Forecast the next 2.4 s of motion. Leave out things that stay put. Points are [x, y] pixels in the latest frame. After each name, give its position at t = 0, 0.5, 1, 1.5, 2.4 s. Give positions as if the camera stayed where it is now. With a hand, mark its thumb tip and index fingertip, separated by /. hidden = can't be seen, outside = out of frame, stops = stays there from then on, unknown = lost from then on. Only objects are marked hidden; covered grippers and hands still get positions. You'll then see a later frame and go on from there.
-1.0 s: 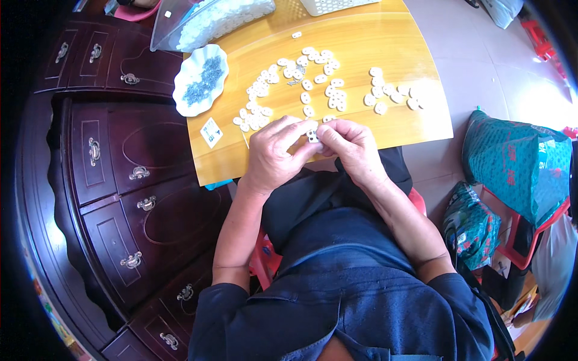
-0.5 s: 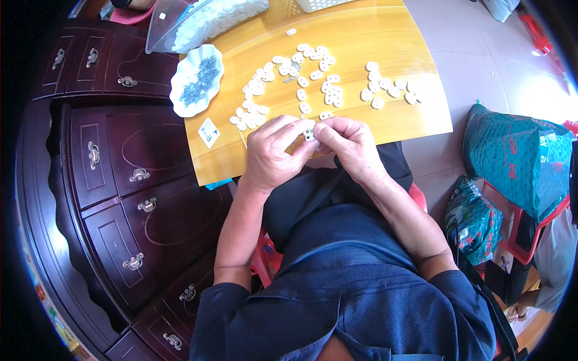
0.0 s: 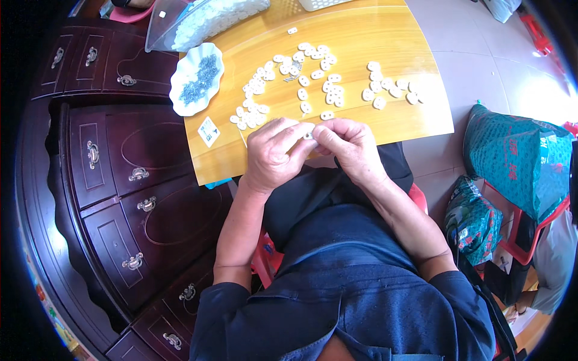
small white oval plastic piece: [308, 135] [311, 133] [354, 120] [391, 97] hidden
left hand: [310, 137]/[310, 127] [312, 136]/[313, 123] [297, 113]/[295, 102] [288, 81]/[286, 78] [293, 119]/[290, 119]
right hand: [318, 128]/[310, 135] [320, 126]/[312, 133] [360, 116]/[360, 122] [394, 92]/[399, 97] [335, 107]/[336, 105]

